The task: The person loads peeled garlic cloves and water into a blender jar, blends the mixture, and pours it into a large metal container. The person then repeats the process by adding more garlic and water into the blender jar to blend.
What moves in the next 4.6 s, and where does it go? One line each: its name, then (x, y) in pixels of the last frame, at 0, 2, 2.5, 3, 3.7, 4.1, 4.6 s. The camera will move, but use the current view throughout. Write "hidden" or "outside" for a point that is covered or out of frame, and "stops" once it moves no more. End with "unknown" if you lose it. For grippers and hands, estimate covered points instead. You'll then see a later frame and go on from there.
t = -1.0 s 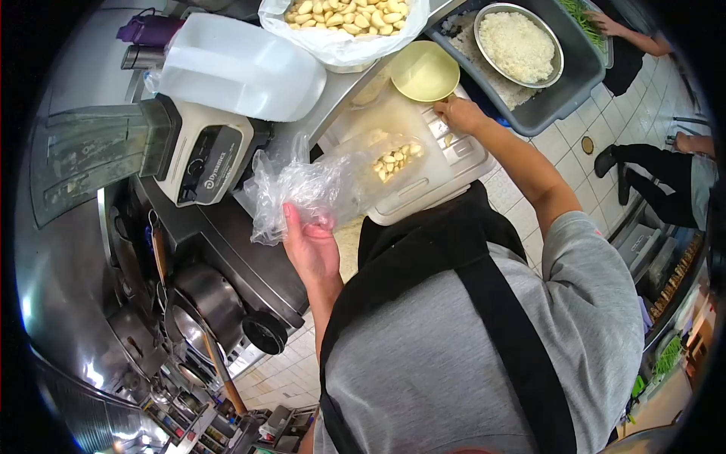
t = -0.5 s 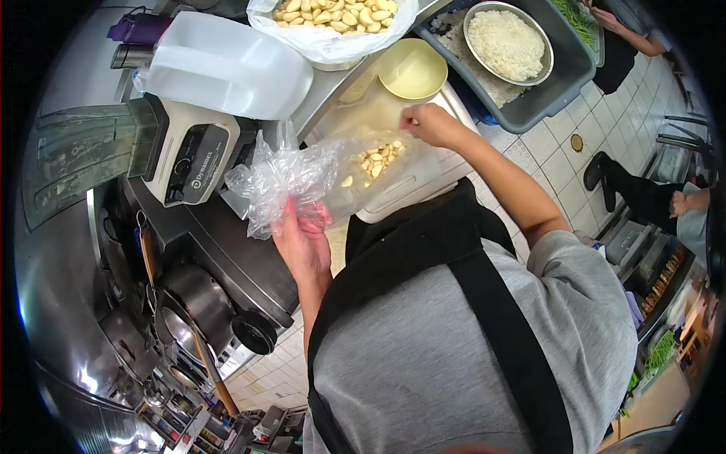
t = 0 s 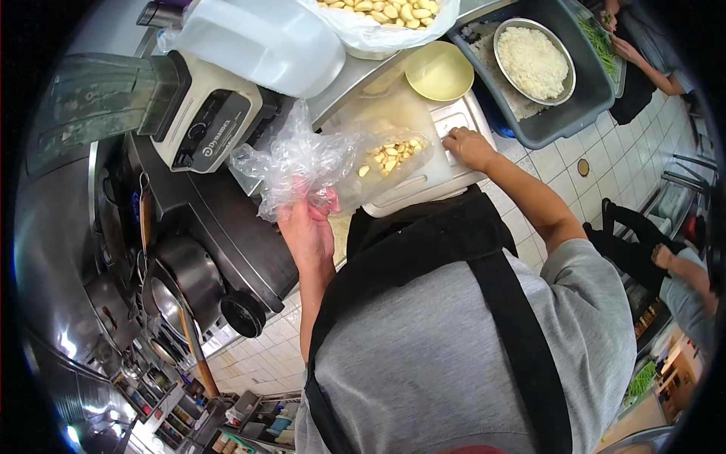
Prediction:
batch of peeled garlic cloves: (392, 155) hidden hidden hidden (79, 70) (79, 66) (104, 93)

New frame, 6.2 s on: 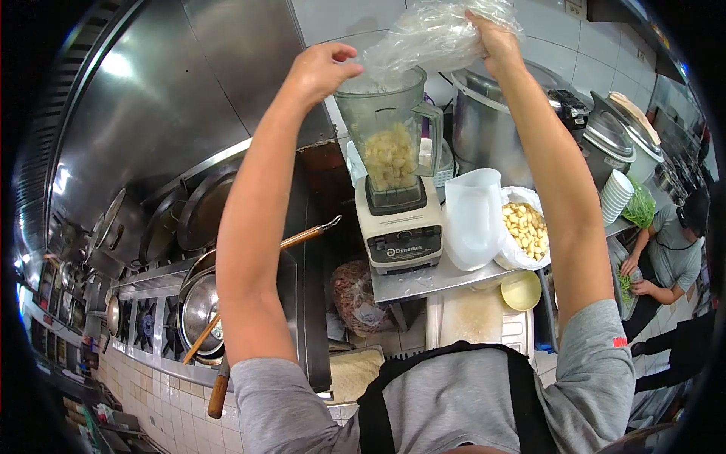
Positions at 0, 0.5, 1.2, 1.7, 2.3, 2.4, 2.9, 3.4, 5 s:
clear plastic bag: (431, 40) (449, 178) (447, 313) (478, 316) stops
translucent white plastic jug: (472, 219) (472, 219) (472, 219) (472, 219) (472, 219) (472, 219) (471, 215) (511, 152) hidden

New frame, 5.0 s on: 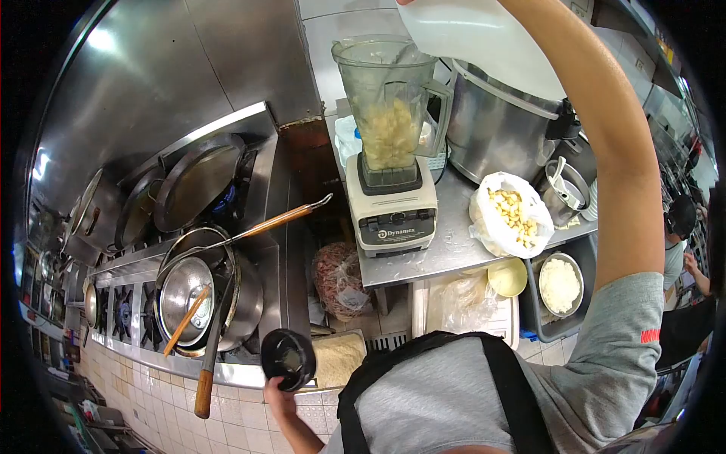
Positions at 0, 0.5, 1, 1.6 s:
translucent white plastic jug: hidden (479, 37) (495, 66) (477, 212)
black round blender lid: hidden (293, 322) (260, 194) (389, 40)

